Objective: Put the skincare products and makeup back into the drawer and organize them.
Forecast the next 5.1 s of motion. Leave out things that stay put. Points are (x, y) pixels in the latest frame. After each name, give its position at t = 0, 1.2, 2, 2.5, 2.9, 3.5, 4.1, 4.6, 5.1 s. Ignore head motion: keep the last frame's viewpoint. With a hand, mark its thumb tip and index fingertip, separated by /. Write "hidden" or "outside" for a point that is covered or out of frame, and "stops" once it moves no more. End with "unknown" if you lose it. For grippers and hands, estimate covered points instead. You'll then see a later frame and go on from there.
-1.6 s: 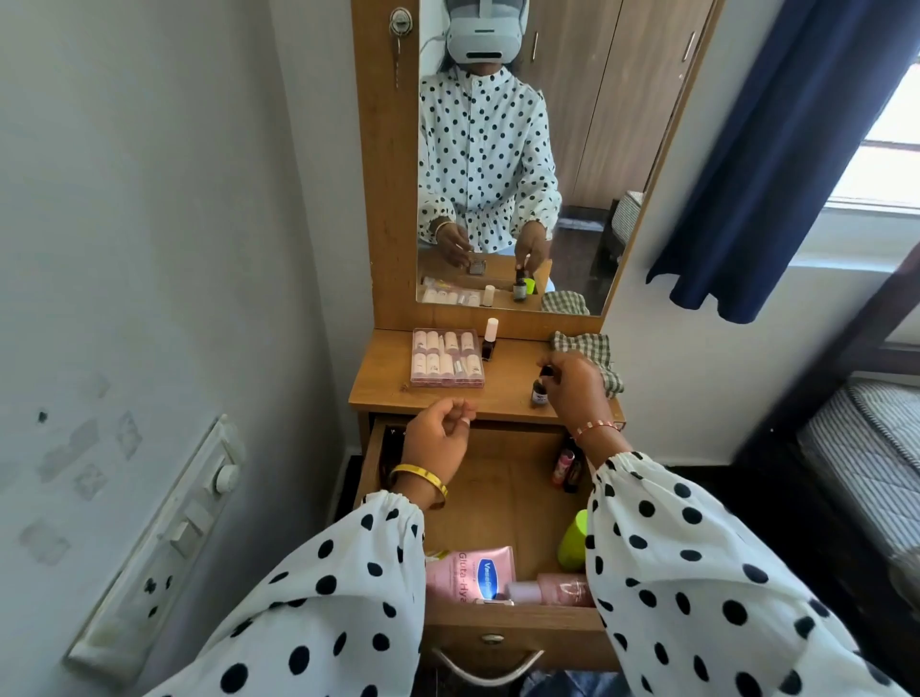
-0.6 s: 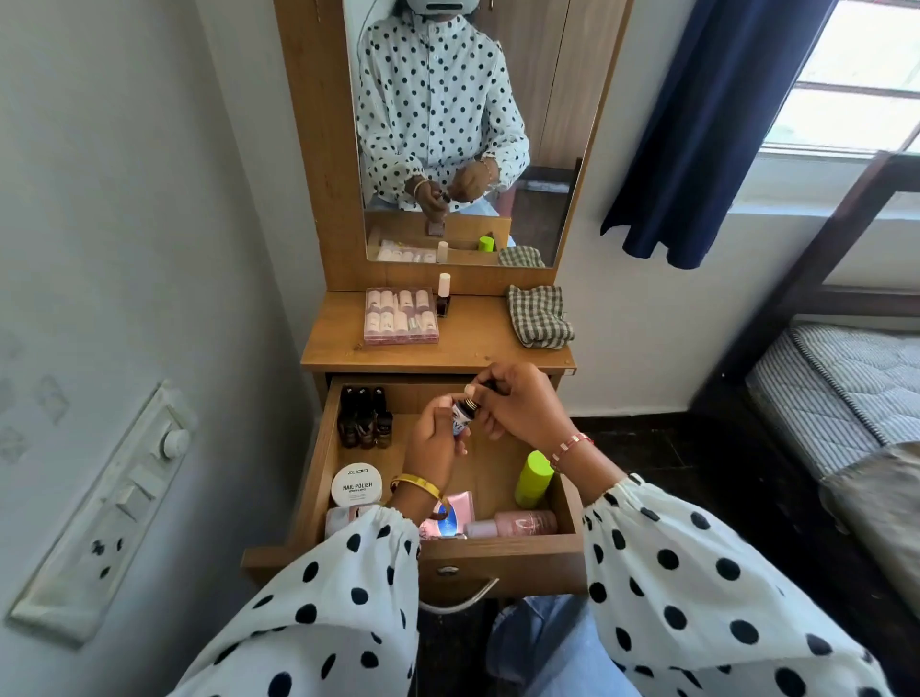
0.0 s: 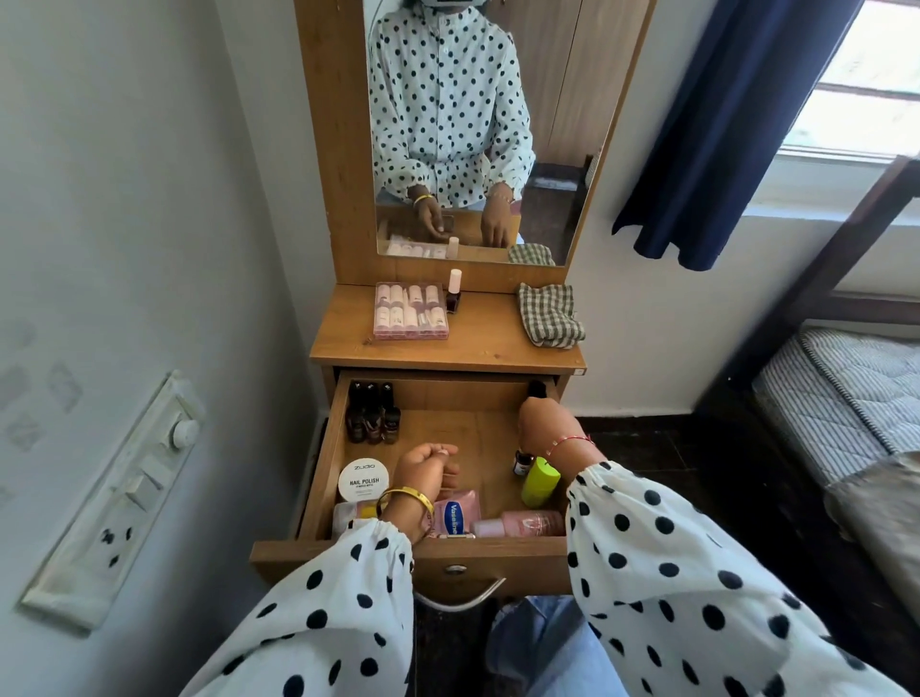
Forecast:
dark nail polish with pale pink cap: (453, 290) (453, 290) (465, 282) (457, 340) (476, 351) (515, 394) (512, 405) (508, 408) (461, 414)
left hand: (441, 452)/(459, 453) (446, 360)/(461, 358) (435, 319)/(450, 327) (427, 336)/(454, 351) (449, 358)/(468, 368) (451, 443)/(469, 449) (456, 444)/(470, 449) (456, 445)/(470, 451) (441, 423)/(450, 423)
right hand: (531, 433)/(527, 425) (477, 318)/(480, 319) (482, 278)/(478, 274) (470, 328)/(463, 314) (498, 341)/(485, 338) (532, 384)/(522, 381) (520, 395)/(515, 389) (516, 394)/(513, 391) (479, 408)/(471, 396)

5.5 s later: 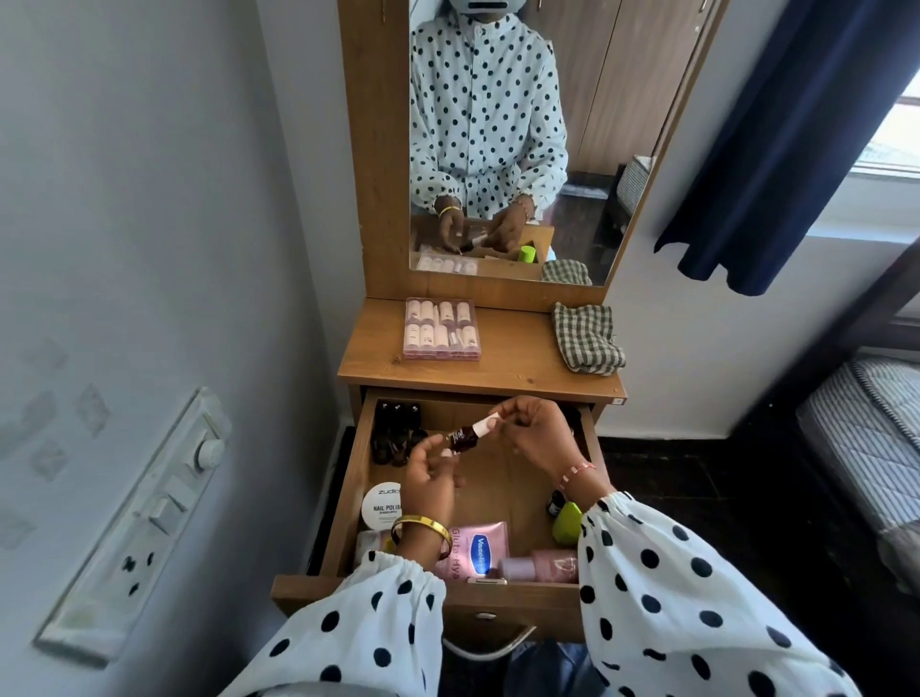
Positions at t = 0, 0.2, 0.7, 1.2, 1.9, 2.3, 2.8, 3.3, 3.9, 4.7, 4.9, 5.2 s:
dark nail polish with pale pink cap: (471, 433) (450, 427) (425, 434) stops
clear box of pink lipsticks: (440, 329) (440, 329) (440, 329) (440, 329) (475, 356) (449, 424) (449, 451) (483, 480) (478, 470) stops
left hand: (445, 453)/(445, 434) (390, 449)/(397, 435) (373, 449)/(383, 437) (381, 447)/(392, 436) (388, 452)/(397, 444) (379, 429)/(435, 452) (417, 458)/(428, 448) (462, 493)/(463, 484) (452, 495)/(455, 473) (444, 484)/(451, 459) (437, 466)/(445, 449) (430, 490)/(450, 481)
right hand: (490, 423)/(488, 418) (466, 418)/(463, 415) (434, 425)/(427, 420) (450, 360)/(449, 344) (490, 405)/(489, 383) (470, 466)/(467, 434) (472, 475)/(488, 425) (500, 481)/(519, 469) (504, 475)/(523, 472) (499, 487)/(504, 471) (503, 475)/(500, 461) (500, 479)/(495, 461)

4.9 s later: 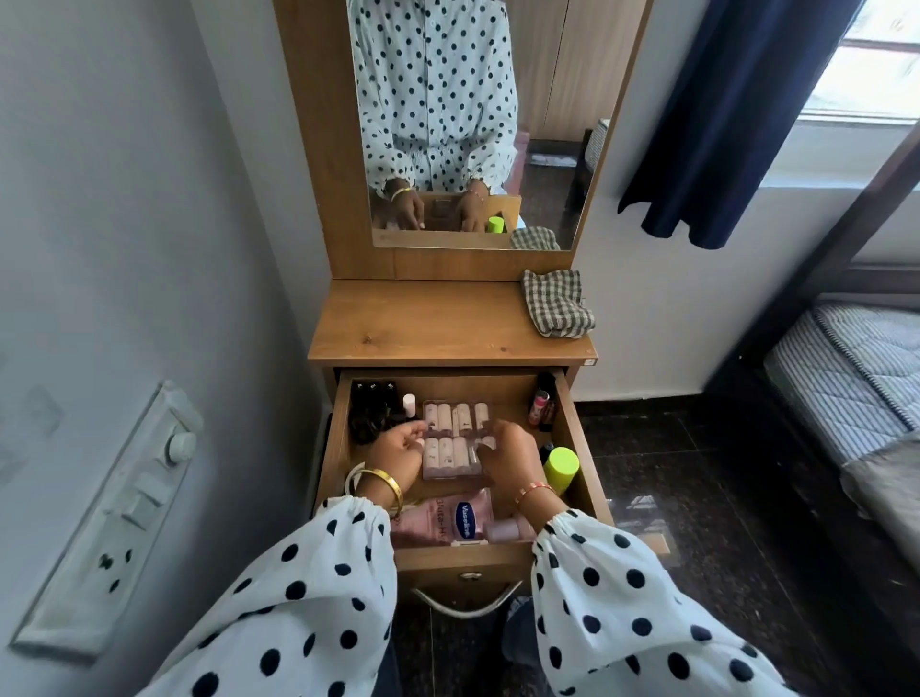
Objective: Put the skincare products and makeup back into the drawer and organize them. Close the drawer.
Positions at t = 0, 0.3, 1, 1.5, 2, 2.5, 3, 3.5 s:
wooden drawer with metal handle: (460, 470) (460, 470) (460, 470) (460, 470) (457, 437) (455, 403) (457, 414) (456, 402)
left hand: (417, 441)/(425, 423) (410, 464)/(429, 453) (429, 571)/(428, 543) (424, 567)/(424, 545) (424, 502)/(423, 491) (423, 448)/(422, 439) (394, 478)/(407, 469) (402, 484)/(390, 465)
right hand: (484, 444)/(480, 431) (479, 447)/(474, 430) (481, 574)/(485, 542) (486, 571)/(483, 539) (482, 508)/(481, 484) (475, 462)/(474, 442) (492, 476)/(494, 463) (500, 453)/(517, 451)

